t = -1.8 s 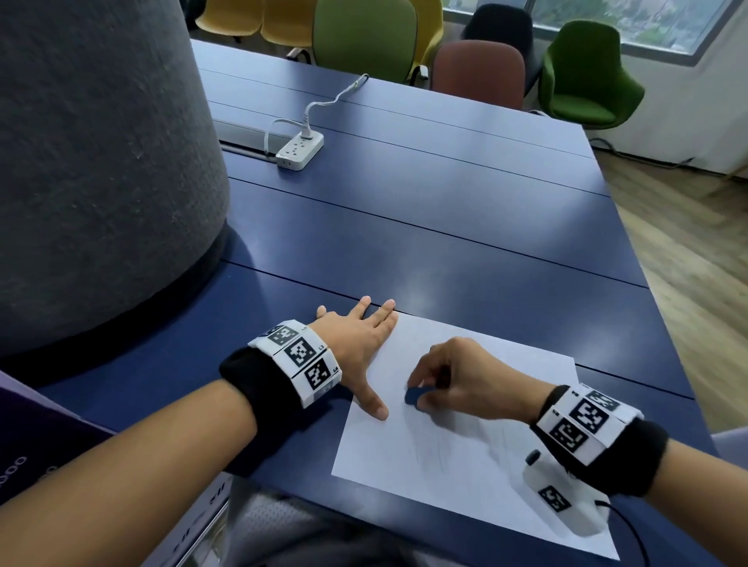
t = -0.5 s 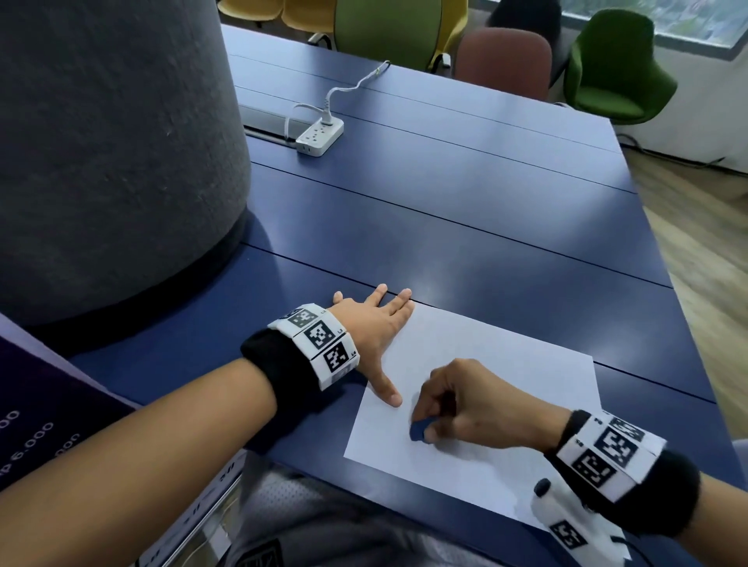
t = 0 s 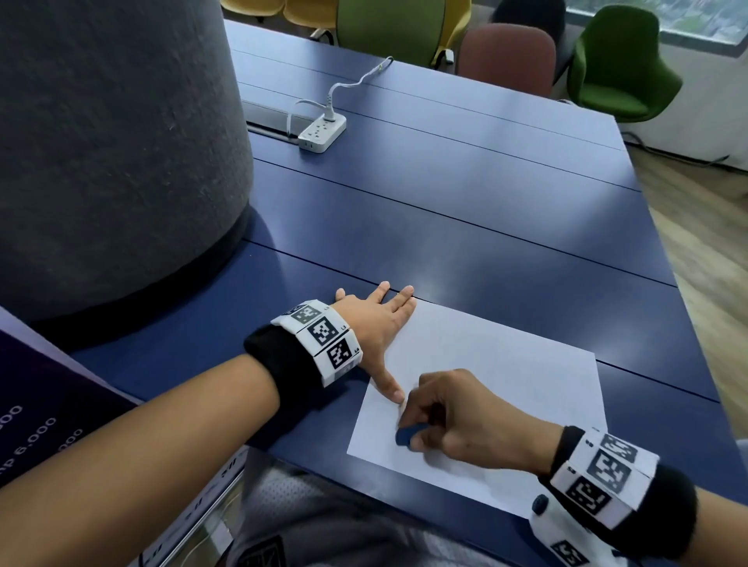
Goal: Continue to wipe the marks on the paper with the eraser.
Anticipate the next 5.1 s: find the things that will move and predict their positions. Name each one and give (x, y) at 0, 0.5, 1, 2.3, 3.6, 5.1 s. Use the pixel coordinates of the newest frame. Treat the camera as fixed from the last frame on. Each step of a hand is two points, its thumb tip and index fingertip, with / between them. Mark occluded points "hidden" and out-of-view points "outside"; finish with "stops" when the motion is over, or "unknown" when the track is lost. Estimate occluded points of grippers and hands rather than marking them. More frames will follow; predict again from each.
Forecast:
small blue eraser: (408, 435) (421, 425) (432, 409) (444, 342) (445, 351) (439, 408)
right hand: (415, 443)/(402, 433) (431, 431)/(418, 423) (441, 416)/(429, 406) (454, 347)/(446, 341) (453, 355)/(446, 348) (448, 414)/(436, 408)

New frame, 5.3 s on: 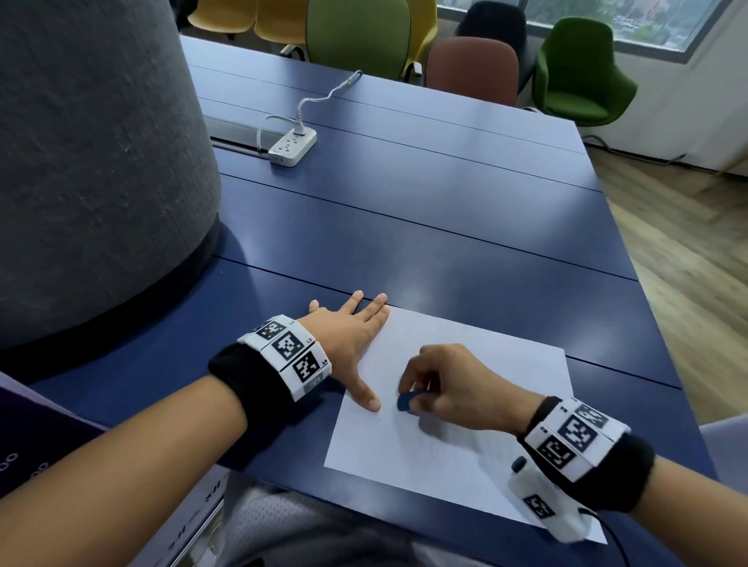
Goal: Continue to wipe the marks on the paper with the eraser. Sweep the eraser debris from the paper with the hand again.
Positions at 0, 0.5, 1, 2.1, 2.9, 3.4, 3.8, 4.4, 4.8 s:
small blue eraser: (407, 401) (413, 448) (422, 432) (424, 349) (419, 397) (495, 403) (501, 405) (503, 411) (503, 412)
left hand: (374, 413)/(385, 307) (375, 413)/(385, 307) (375, 414)/(385, 307) (374, 415)/(386, 308) (375, 414)/(385, 307) (380, 388)/(374, 300) (457, 517)/(440, 450) (429, 498)/(426, 409) (441, 460)/(413, 368)
right hand: (417, 406)/(403, 401) (424, 447)/(403, 449) (429, 434)/(422, 430) (433, 352)/(427, 347) (427, 400)/(418, 394) (504, 405)/(481, 385) (509, 408)/(484, 389) (515, 413)/(487, 392) (513, 412)/(487, 394)

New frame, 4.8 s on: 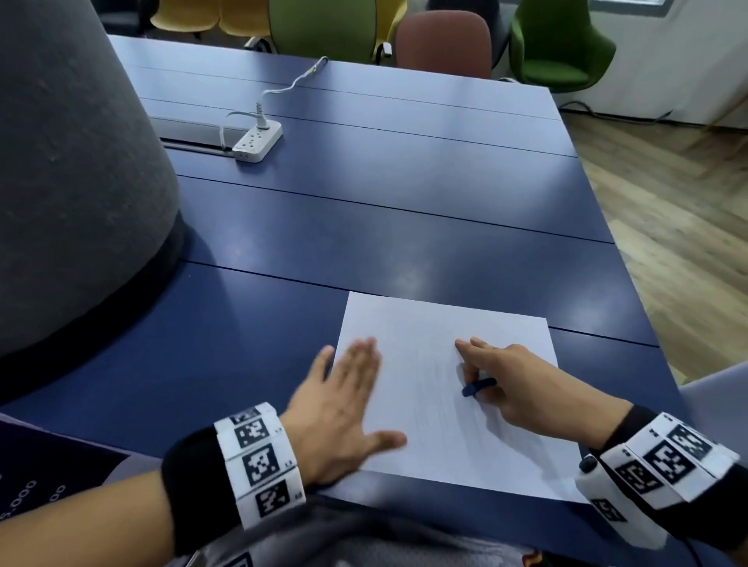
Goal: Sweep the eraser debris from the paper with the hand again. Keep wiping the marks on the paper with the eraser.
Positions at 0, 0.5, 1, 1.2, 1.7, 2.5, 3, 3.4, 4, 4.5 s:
small blue eraser: (477, 387) (477, 388) (473, 384) (445, 331) (416, 332) (405, 343) (411, 333) (417, 329) (417, 322) (405, 368)
left hand: (407, 440)/(384, 352) (404, 369)/(366, 305) (385, 371)/(386, 302) (379, 378)/(385, 304) (378, 390)/(384, 317) (376, 405)/(394, 305) stops
right hand: (486, 386)/(461, 371) (486, 385)/(462, 371) (476, 382)/(465, 381) (449, 338)/(432, 322) (420, 328)/(421, 328) (415, 339)/(407, 344) (421, 328)/(412, 332) (428, 324)/(418, 329) (427, 317)/(418, 320) (425, 360)/(409, 368)

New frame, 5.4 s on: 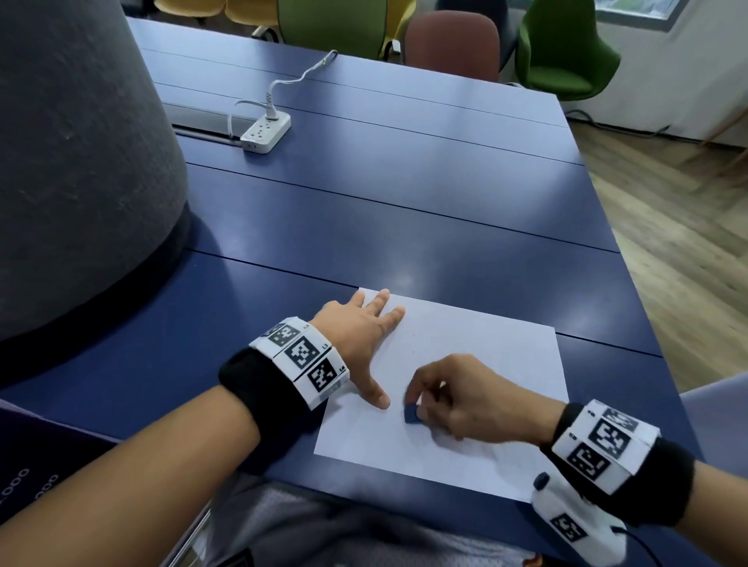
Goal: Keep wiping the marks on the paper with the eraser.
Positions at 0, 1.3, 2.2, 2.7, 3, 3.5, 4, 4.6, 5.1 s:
small blue eraser: (413, 413) (426, 411) (422, 331) (425, 352) (432, 326) (425, 353) (429, 358) (424, 385) (428, 410)
right hand: (428, 402)/(411, 409) (437, 404)/(423, 409) (426, 327)/(420, 324) (435, 350)/(426, 353) (439, 325)/(433, 325) (436, 350)/(423, 353) (440, 355)/(428, 356) (435, 379)/(421, 381) (438, 406)/(428, 411)

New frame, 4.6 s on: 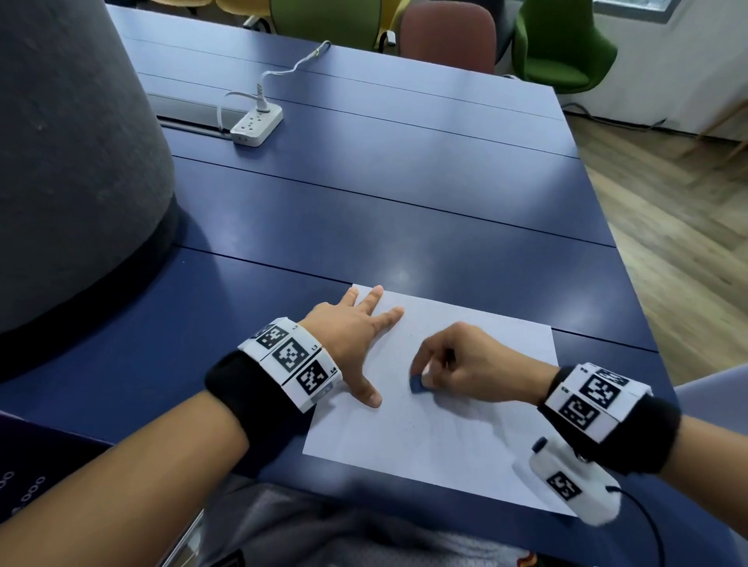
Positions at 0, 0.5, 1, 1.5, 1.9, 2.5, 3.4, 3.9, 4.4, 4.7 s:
small blue eraser: (418, 383) (422, 409) (418, 386) (423, 365) (429, 338) (431, 342) (437, 335) (434, 372) (437, 387) (439, 380)
right hand: (429, 377)/(416, 380) (433, 404)/(422, 410) (429, 381)/(417, 385) (434, 361)/(424, 365) (439, 338)/(431, 340) (442, 338)/(433, 341) (445, 335)/(438, 337) (445, 368)/(435, 370) (451, 382)/(437, 386) (451, 376)/(441, 378)

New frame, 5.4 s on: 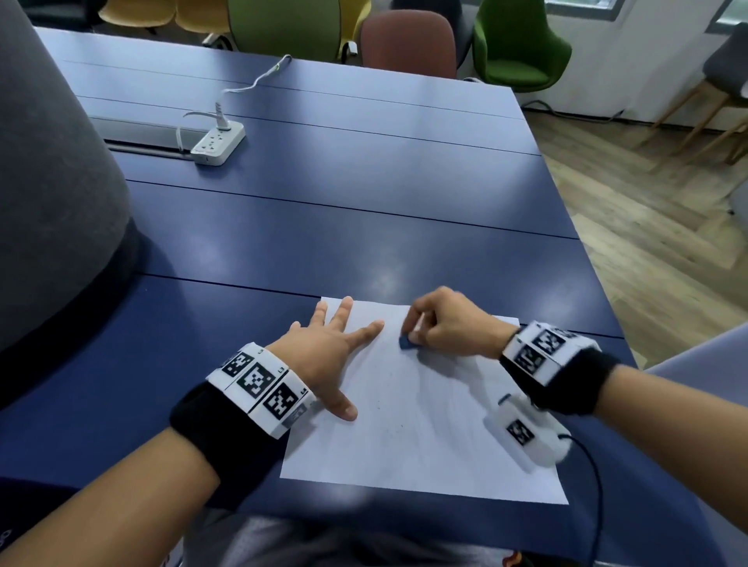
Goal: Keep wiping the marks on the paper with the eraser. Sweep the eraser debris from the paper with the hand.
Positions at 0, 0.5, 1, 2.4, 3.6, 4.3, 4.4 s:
small blue eraser: (408, 341) (410, 360) (418, 421) (419, 420) (446, 427) (473, 444) (475, 444)
left hand: (347, 418)/(380, 318) (348, 417)/(381, 317) (347, 418)/(380, 317) (346, 419)/(379, 318) (346, 418)/(380, 317) (438, 487)/(425, 387) (475, 523)/(453, 423)
right hand: (416, 337)/(407, 338) (416, 356)/(409, 358) (426, 412)/(417, 419) (429, 414)/(420, 419) (449, 424)/(443, 421) (469, 447)/(466, 443) (470, 446)/(464, 442)

